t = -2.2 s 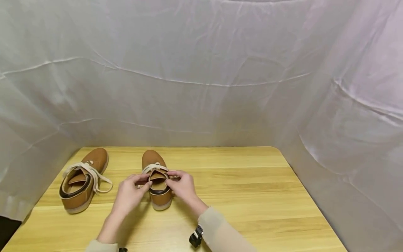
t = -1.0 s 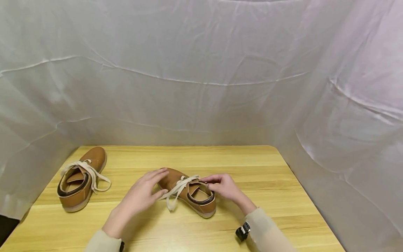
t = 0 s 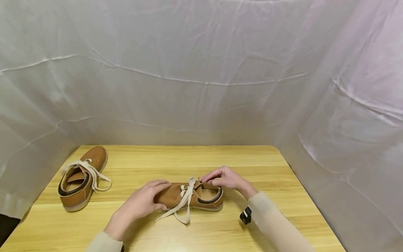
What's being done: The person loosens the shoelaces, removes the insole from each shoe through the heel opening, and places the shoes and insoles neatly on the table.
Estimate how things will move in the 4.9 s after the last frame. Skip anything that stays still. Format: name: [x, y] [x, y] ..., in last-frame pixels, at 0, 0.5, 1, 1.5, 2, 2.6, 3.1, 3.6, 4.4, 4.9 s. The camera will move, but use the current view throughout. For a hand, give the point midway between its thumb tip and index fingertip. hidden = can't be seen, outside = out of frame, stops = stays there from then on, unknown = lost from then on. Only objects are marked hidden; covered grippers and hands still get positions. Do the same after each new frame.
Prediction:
right hand: [207, 183] [203, 171] [194, 179] [194, 183] [194, 183] [196, 181] [195, 178] [198, 181] [197, 174] [199, 172]

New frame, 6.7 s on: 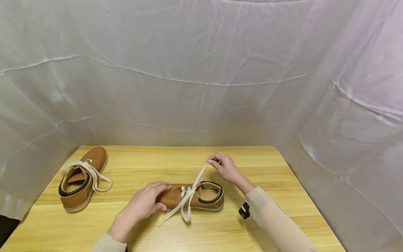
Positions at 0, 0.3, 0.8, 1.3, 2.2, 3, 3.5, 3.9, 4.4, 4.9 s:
right hand: [209, 161] [211, 160] [215, 159] [218, 159] [222, 158] [224, 156] [226, 155] [227, 154] [228, 153] [230, 151]

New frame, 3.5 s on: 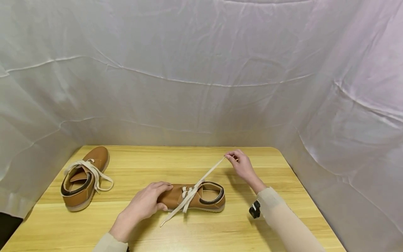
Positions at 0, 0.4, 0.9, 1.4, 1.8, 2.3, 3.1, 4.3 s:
right hand: [227, 156] [228, 154] [229, 153] [231, 152] [233, 151] [235, 150] [239, 148] [244, 147]

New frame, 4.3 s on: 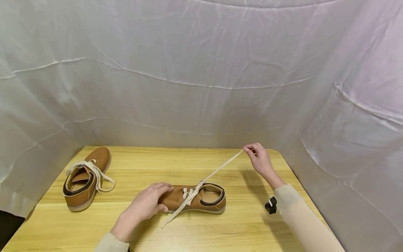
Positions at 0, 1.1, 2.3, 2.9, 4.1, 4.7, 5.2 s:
right hand: [245, 149] [251, 149] [256, 149] [258, 150] [264, 150] [267, 150] [269, 150]

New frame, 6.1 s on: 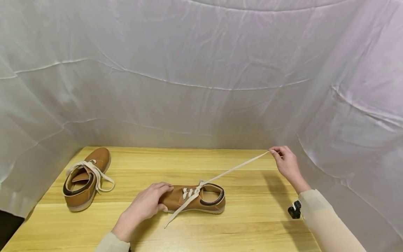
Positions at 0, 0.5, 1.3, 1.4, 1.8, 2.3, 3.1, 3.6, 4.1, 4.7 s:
right hand: [271, 150] [274, 151] [278, 151] [278, 151] [281, 151] [284, 151] [287, 152] [292, 154] [278, 163] [259, 178]

